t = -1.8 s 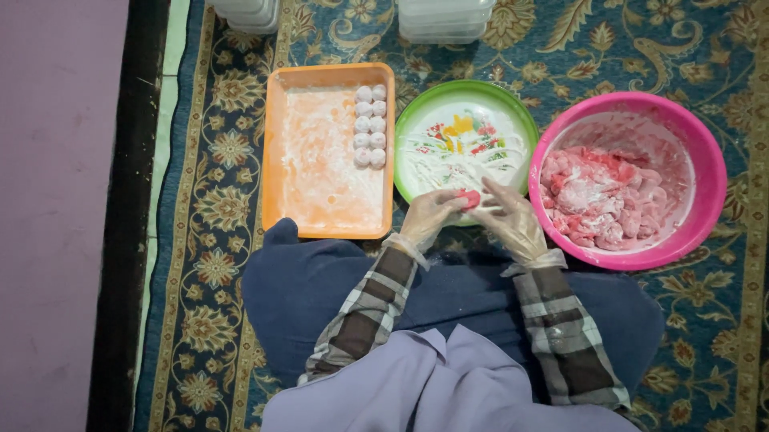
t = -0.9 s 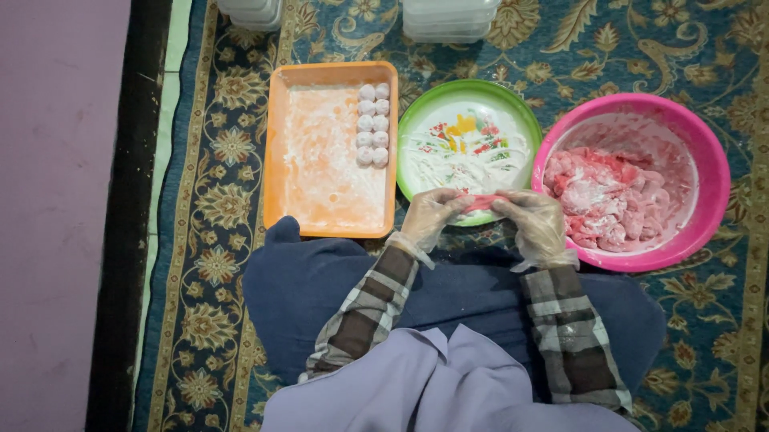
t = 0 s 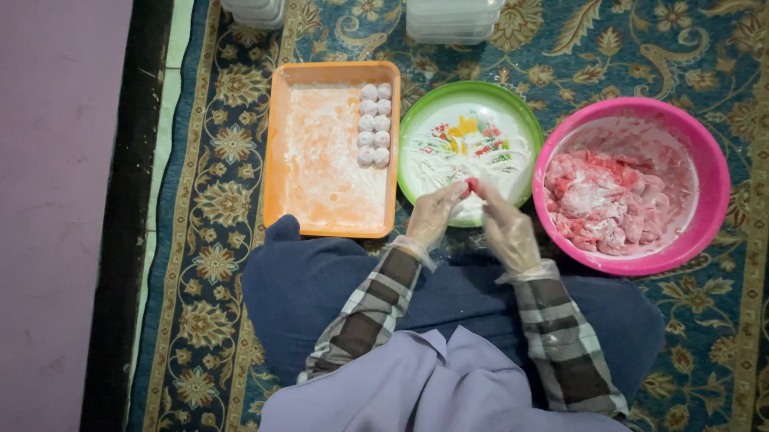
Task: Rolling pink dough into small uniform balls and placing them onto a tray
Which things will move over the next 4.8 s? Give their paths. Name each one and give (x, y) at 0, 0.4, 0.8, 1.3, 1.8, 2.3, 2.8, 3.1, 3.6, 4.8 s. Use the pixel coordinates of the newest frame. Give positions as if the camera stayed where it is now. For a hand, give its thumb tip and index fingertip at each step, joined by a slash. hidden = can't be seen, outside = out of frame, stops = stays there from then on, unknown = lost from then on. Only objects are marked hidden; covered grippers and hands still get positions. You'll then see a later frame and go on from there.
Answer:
small pink dough piece: (469, 186) (474, 201) (479, 208) (483, 207) (487, 202) (489, 191) (458, 191) (474, 203) (481, 208) (486, 195)
left hand: (465, 195)/(470, 185) (475, 200)/(470, 190) (479, 209)/(473, 199) (474, 204)/(468, 197) (468, 200)/(461, 194) (470, 194)/(465, 188) (478, 196)/(470, 190) (476, 205)/(472, 195) (478, 207)/(475, 200) (464, 192)/(458, 188)
right hand: (480, 213)/(476, 182) (474, 219)/(484, 183) (469, 216)/(472, 198) (492, 206)/(500, 192) (506, 204)/(514, 190) (503, 197)/(513, 182) (473, 219)/(472, 183) (475, 218)/(479, 188) (485, 210)/(491, 195) (507, 196)/(514, 186)

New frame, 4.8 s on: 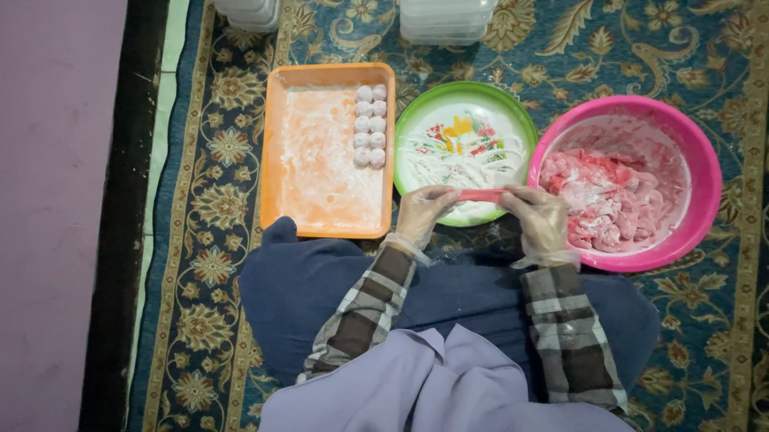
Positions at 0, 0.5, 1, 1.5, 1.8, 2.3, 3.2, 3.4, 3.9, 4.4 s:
small pink dough piece: (481, 194) (451, 190) (473, 207) (479, 202) (483, 201) (483, 197) (463, 205) (470, 208) (480, 203) (483, 202)
left hand: (459, 192)/(453, 188) (463, 195)/(453, 186) (477, 205)/(471, 199) (466, 201)/(460, 197) (463, 200)/(456, 195) (459, 195)/(453, 190) (477, 211)/(470, 199) (473, 211)/(467, 201) (470, 206)/(463, 200) (465, 202)/(458, 196)
right hand: (501, 195)/(508, 185) (467, 217)/(468, 184) (468, 213)/(472, 197) (494, 199)/(501, 189) (501, 197)/(509, 188) (503, 195)/(510, 185) (460, 217)/(460, 197) (465, 217)/(467, 197) (490, 205)/(495, 193) (498, 202)/(503, 190)

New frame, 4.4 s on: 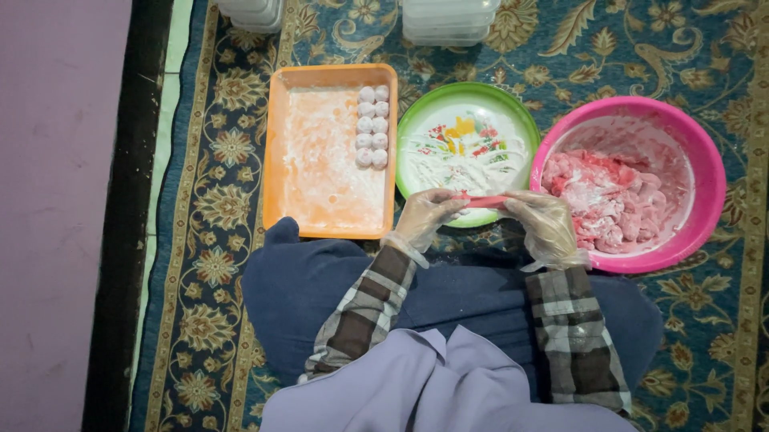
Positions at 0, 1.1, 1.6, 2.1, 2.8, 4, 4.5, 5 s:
left hand: (467, 202)/(460, 195) (478, 207)/(470, 194) (478, 202)/(475, 199) (470, 199)/(466, 195) (466, 195)/(462, 189) (483, 211)/(476, 200) (472, 202)/(469, 198) (467, 199)/(465, 195)
right hand: (500, 202)/(505, 190) (469, 214)/(473, 192) (476, 208)/(479, 197) (494, 202)/(500, 193) (500, 196)/(508, 186) (471, 219)/(476, 196) (496, 204)/(503, 191) (511, 199)/(518, 188)

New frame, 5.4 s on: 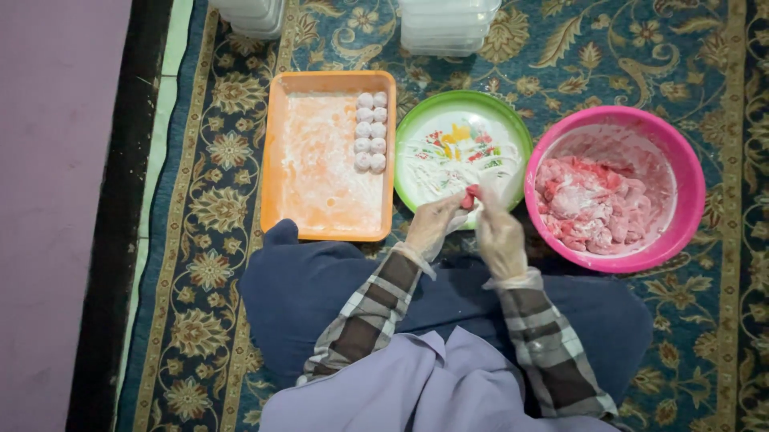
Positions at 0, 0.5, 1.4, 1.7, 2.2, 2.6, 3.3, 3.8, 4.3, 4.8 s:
small pink dough piece: (471, 196) (468, 208) (480, 208) (482, 206) (461, 190) (468, 200) (451, 213) (437, 225) hidden hidden
left hand: (469, 201)/(473, 192) (476, 212)/(474, 202) (467, 208)/(463, 201) (466, 208)/(461, 200) (459, 200)/(461, 191) (469, 203)/(469, 197) (440, 187)/(463, 188) (430, 189)/(459, 176) (440, 196)/(448, 184) (429, 186)/(464, 183)
right hand: (483, 211)/(476, 186) (468, 221)/(476, 188) (499, 210)/(507, 199) (503, 205)/(511, 196) (466, 230)/(463, 193) (469, 206)/(473, 180) (424, 232)/(430, 187) (418, 267)/(436, 214) (425, 227)/(440, 179) (407, 284)/(426, 224)

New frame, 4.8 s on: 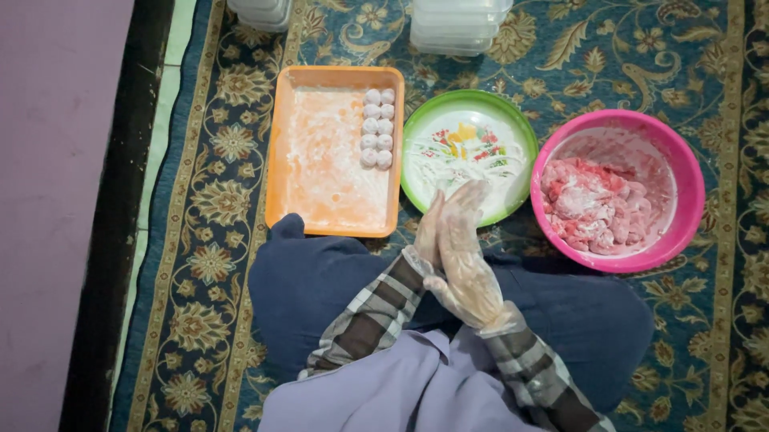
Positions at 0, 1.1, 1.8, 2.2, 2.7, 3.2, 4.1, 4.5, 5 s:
right hand: (420, 278)/(440, 219) (473, 239)/(479, 194) (416, 254)/(432, 196) (438, 259)/(463, 206) (438, 236)/(455, 186) (431, 287)/(452, 225) (429, 286)/(447, 221) (455, 232)/(475, 187) (448, 255)/(463, 220)

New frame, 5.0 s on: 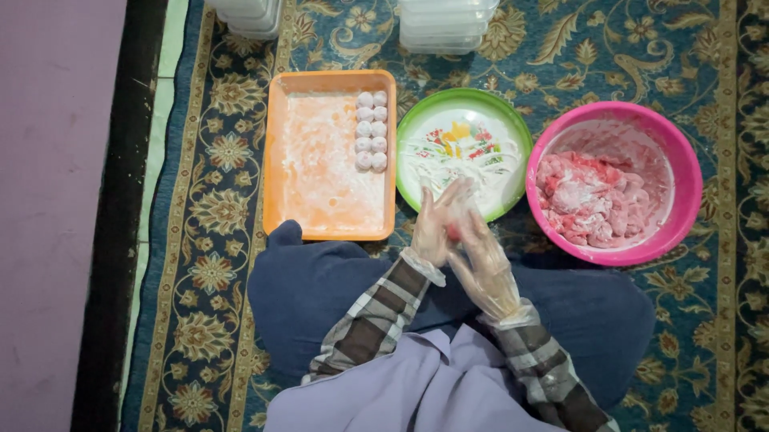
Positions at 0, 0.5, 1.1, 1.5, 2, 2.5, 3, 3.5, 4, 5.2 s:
small pink dough piece: (453, 230) (497, 191) (468, 188) (460, 186) (454, 185) (467, 181) (474, 183) (471, 183) (468, 184) (453, 182)
left hand: (426, 186)/(464, 177) (421, 181)/(429, 169) (424, 181)/(421, 164) (430, 176)/(427, 171) (453, 197)/(446, 192) (464, 188)/(467, 175) (481, 193)/(472, 175) (484, 195)/(482, 180) (455, 178)/(452, 174) (455, 187)/(450, 176)
right hand: (443, 255)/(456, 220) (507, 185)/(502, 177) (471, 185)/(477, 179) (484, 176)/(485, 170) (512, 184)/(511, 173) (502, 189)/(499, 175) (506, 192)/(499, 177) (505, 187)/(501, 174) (504, 190)/(502, 177) (498, 193)/(496, 180)

